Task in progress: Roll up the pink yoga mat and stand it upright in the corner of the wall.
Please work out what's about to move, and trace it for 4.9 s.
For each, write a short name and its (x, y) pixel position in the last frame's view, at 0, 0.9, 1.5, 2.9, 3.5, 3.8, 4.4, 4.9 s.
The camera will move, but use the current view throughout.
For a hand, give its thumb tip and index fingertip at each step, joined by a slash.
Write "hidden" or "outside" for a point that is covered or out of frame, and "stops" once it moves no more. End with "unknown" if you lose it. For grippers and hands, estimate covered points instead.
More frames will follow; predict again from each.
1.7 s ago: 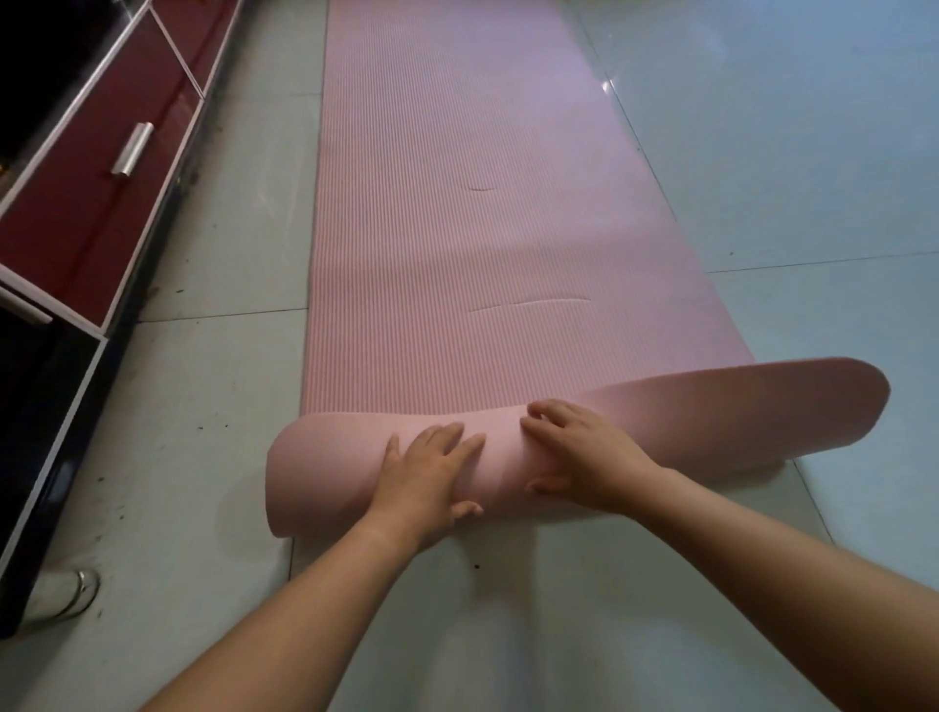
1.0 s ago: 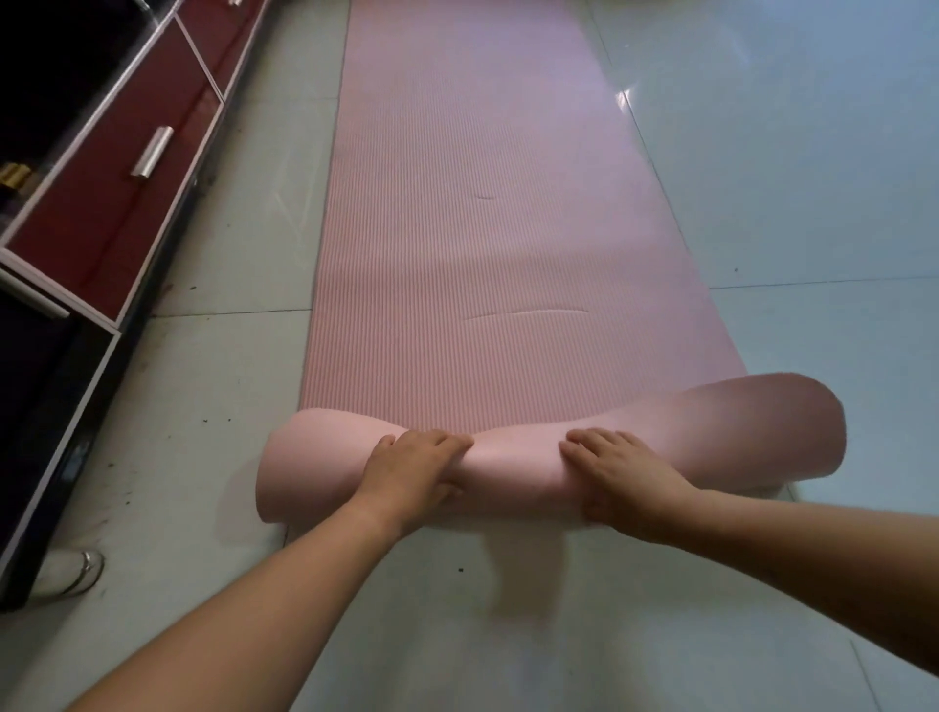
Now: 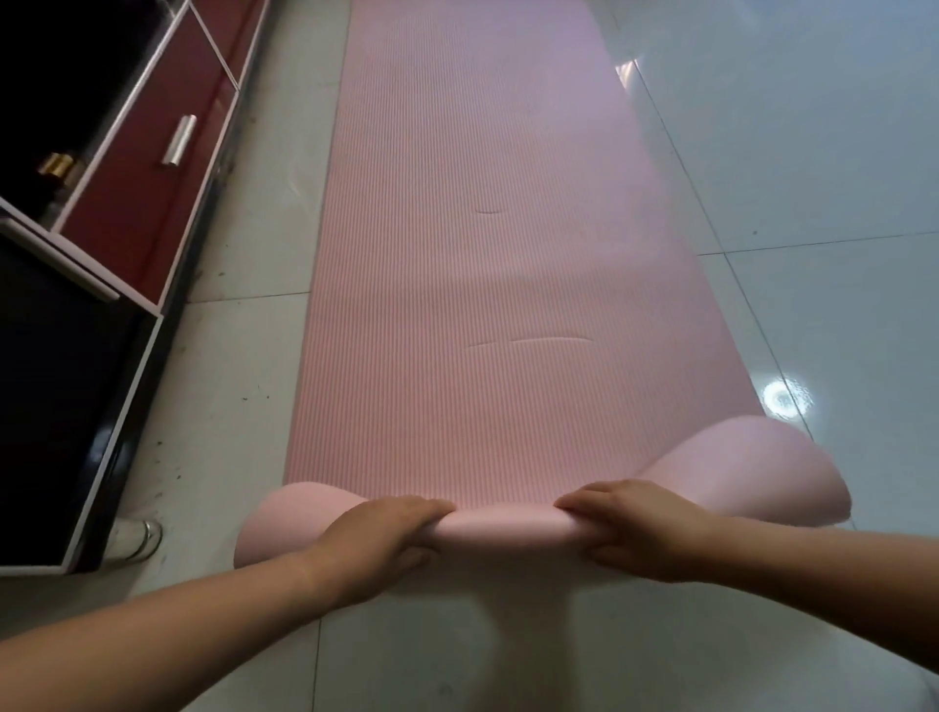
pink yoga mat: (506, 308) (495, 277) (497, 260) (505, 303) (503, 328) (499, 313) (501, 282) (501, 276)
left hand: (443, 545)/(461, 500) (457, 454)/(470, 398) (460, 430)/(450, 368) (420, 503)/(435, 440) (418, 568)/(438, 493) (417, 503)/(434, 438) (418, 423)/(427, 386) (434, 440)/(440, 379)
right hand: (577, 544)/(547, 494) (556, 446)/(542, 402) (554, 416)/(537, 344) (584, 486)/(556, 432) (594, 550)/(557, 487) (574, 490)/(546, 424) (533, 439)/(524, 373) (522, 437)/(515, 376)

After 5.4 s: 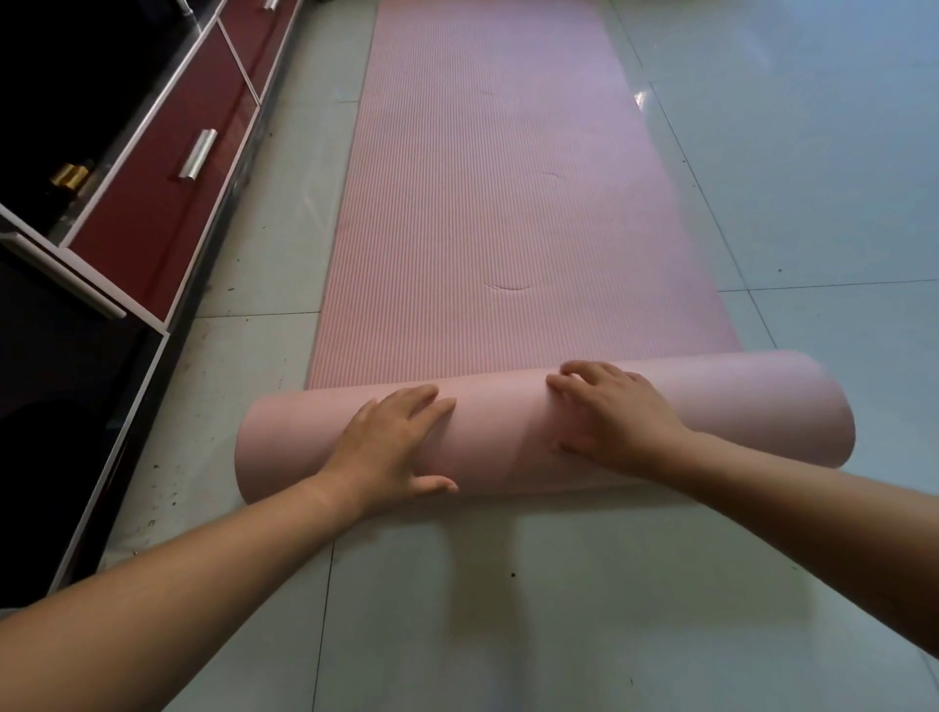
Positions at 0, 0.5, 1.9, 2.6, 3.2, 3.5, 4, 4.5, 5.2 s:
pink yoga mat: (528, 286) (520, 294) (526, 336) (522, 336) (522, 304) (520, 295) stops
left hand: (459, 483)/(453, 389) (447, 455)/(451, 386) (431, 548)/(445, 490) (435, 486)/(445, 412) (457, 484)/(458, 397) (448, 438)/(453, 368) (449, 456)/(448, 365) (441, 458)/(447, 385) (421, 465)/(440, 408)
right hand: (547, 441)/(542, 373) (545, 459)/(533, 378) (561, 552)/(547, 490) (536, 525)/(514, 430) (529, 427)/(534, 362) (531, 463)/(528, 376) (544, 453)/(526, 359) (543, 448)/(528, 378) (548, 457)/(533, 409)

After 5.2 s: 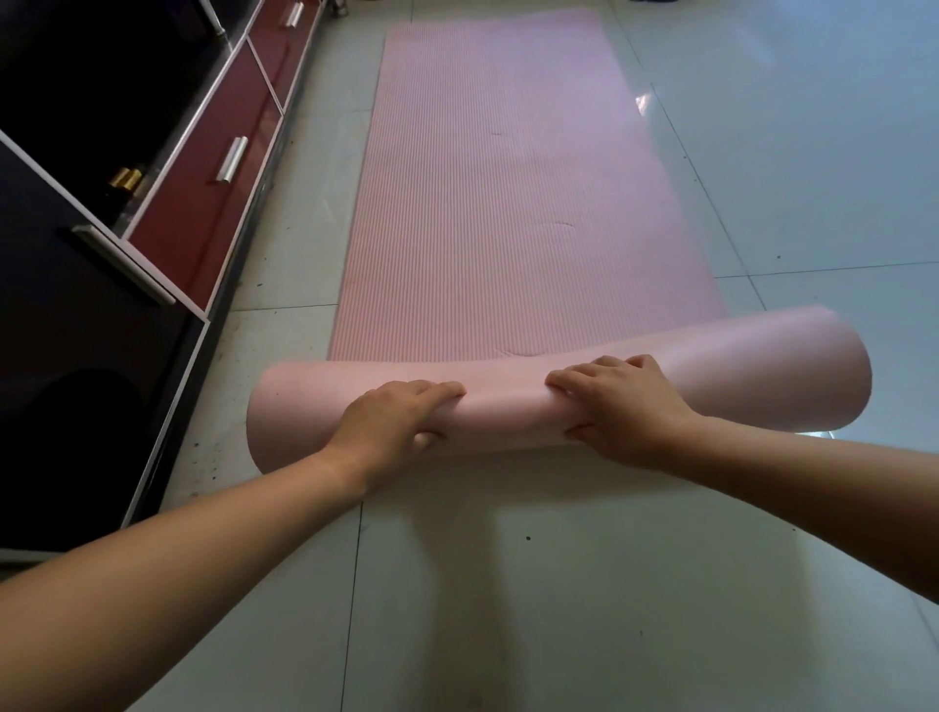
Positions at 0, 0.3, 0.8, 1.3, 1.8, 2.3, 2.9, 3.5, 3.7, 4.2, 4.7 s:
pink yoga mat: (528, 272) (534, 299) (534, 319) (532, 294) (529, 279) (528, 276) (532, 279) (537, 310) (544, 335) (543, 315) (540, 293)
left hand: (444, 430)/(460, 379) (443, 474)/(460, 420) (446, 452)/(462, 388) (472, 433)/(471, 371) (468, 390)/(472, 343) (474, 437)/(473, 351) (472, 429)/(471, 366) (477, 478)/(480, 412) (479, 515)/(486, 442) (473, 424)/(473, 373) (474, 429)/(470, 355)
right hand: (559, 420)/(545, 378) (566, 465)/(546, 418) (561, 464)/(536, 392) (541, 401)/(538, 339) (546, 433)/(537, 351) (546, 430)/(535, 345) (543, 422)/(533, 362) (560, 473)/(546, 415) (572, 512)/(549, 439) (546, 467)/(532, 385) (540, 391)/(544, 338)

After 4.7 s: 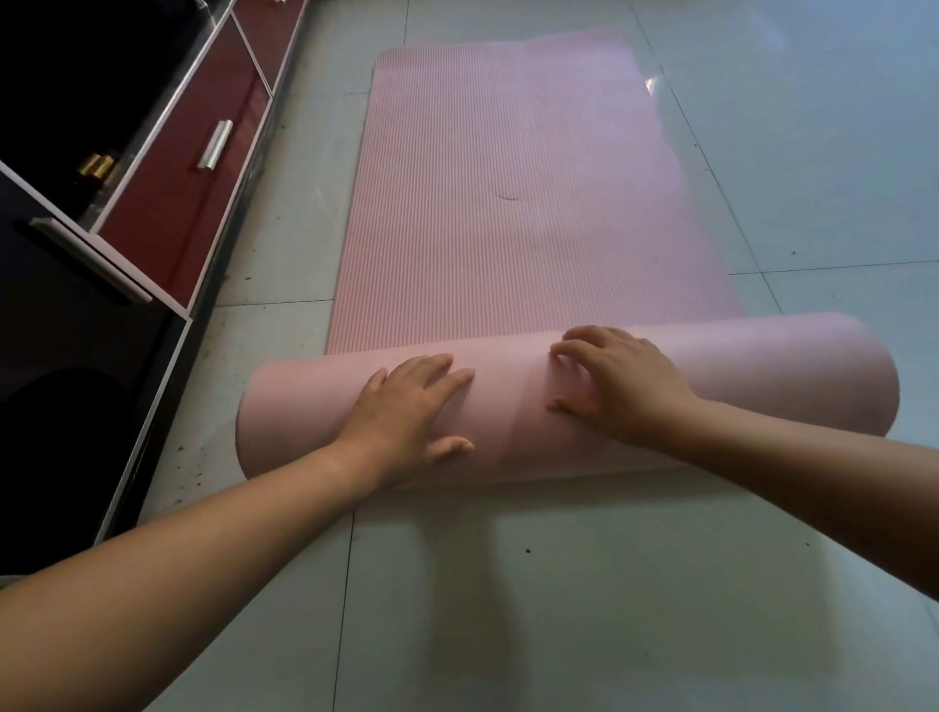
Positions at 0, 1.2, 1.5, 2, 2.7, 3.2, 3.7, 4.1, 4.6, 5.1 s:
pink yoga mat: (543, 294) (537, 277) (541, 279) (544, 312) (549, 346) (541, 317) (539, 301) (539, 288) (540, 273) (537, 277)
left hand: (472, 439)/(468, 359) (461, 420)/(462, 354) (458, 417)/(461, 359) (445, 464)/(454, 405) (449, 451)/(452, 388) (464, 445)/(461, 367) (459, 386)/(456, 335) (466, 384)/(457, 326) (479, 369)/(463, 314) (475, 402)/(468, 336)
right hand: (543, 400)/(547, 342) (547, 415)/(540, 351) (549, 409)/(545, 356) (555, 455)/(549, 403) (549, 504)/(520, 400) (533, 416)/(526, 347) (521, 426)/(520, 344) (523, 378)/(538, 325) (529, 382)/(536, 302) (542, 405)/(535, 332)

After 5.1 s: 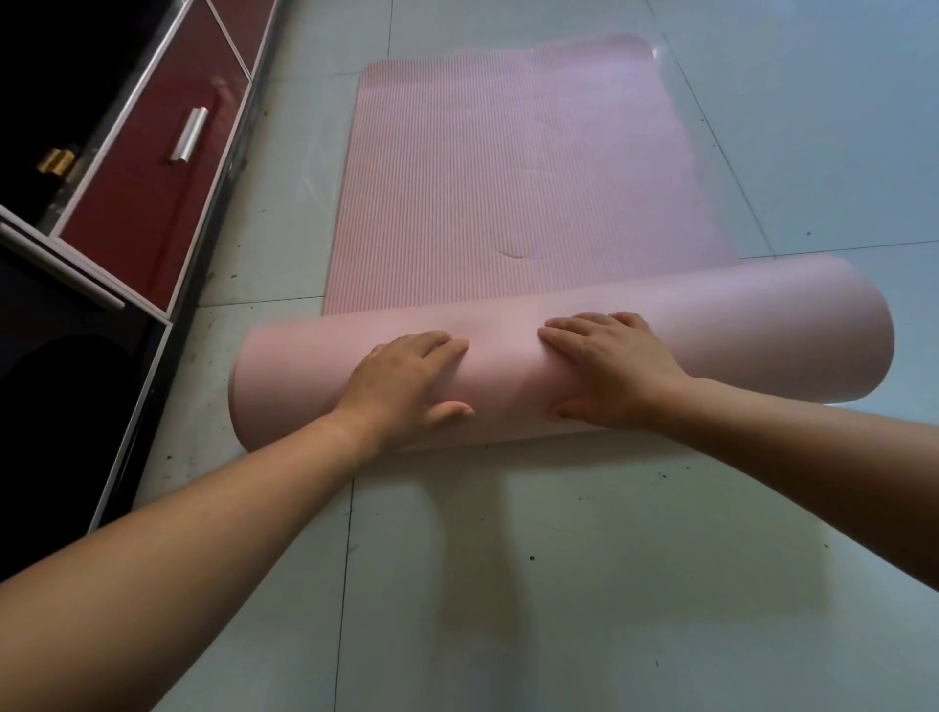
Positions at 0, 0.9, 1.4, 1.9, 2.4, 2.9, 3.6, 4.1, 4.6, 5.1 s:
pink yoga mat: (536, 272) (562, 344) (567, 356) (553, 320) (555, 298) (553, 290) (558, 293) (564, 337) (567, 369) (565, 332)
left hand: (472, 408)/(463, 335) (481, 506)/(476, 434) (477, 444)/(464, 374) (476, 448)/(466, 362) (460, 378)/(459, 320) (474, 413)/(462, 319) (472, 417)/(467, 347) (467, 473)/(467, 396) (465, 445)/(460, 364) (470, 403)/(459, 336)
right hand: (543, 409)/(535, 330) (567, 510)/(559, 435) (562, 480)/(543, 385) (560, 402)/(563, 317) (557, 444)/(549, 335) (556, 416)/(542, 308) (556, 415)/(544, 344) (563, 476)/(546, 399) (564, 478)/(541, 380) (555, 407)/(550, 322)

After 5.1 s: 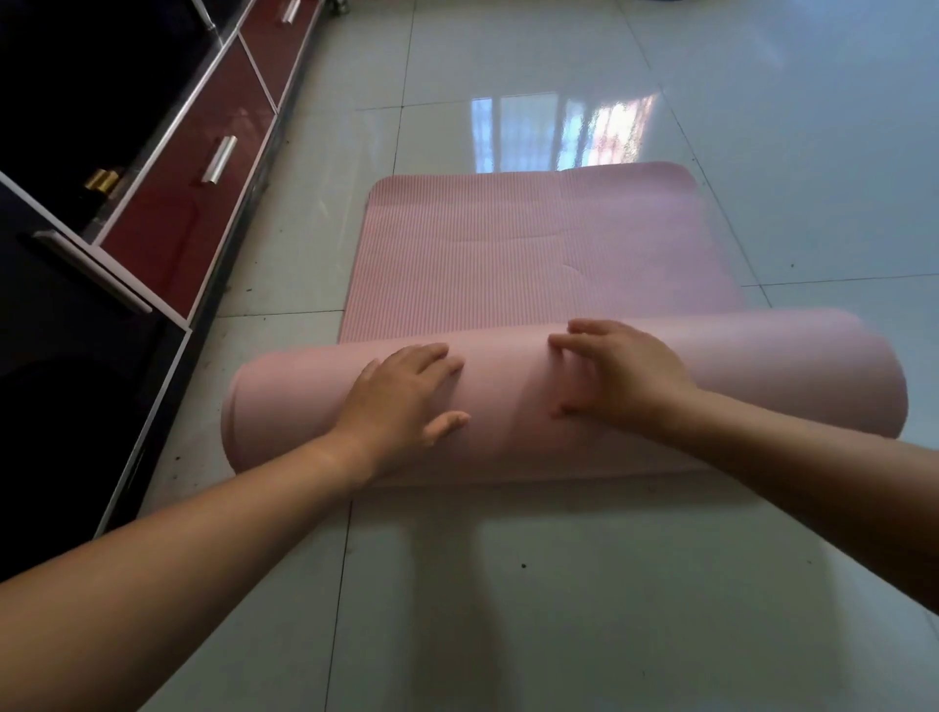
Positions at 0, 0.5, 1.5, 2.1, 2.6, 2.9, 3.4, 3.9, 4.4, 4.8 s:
pink yoga mat: (558, 345) (548, 327) (545, 320) (568, 426) (564, 397) (561, 381) (554, 366) (549, 335) (554, 338) (559, 348)
left hand: (468, 408)/(460, 346) (475, 373)/(462, 316) (474, 421)/(473, 346) (469, 550)/(472, 450) (461, 422)/(453, 363) (472, 435)/(466, 373) (476, 394)/(472, 332) (480, 394)/(469, 314) (476, 415)/(472, 326) (479, 423)/(476, 350)
right hand: (547, 414)/(544, 336) (551, 428)/(547, 331) (556, 421)/(547, 350) (573, 546)/(553, 452) (545, 476)/(542, 376) (548, 461)/(541, 352) (551, 458)/(543, 353) (553, 393)/(562, 320) (560, 425)/(554, 337) (572, 439)/(567, 367)

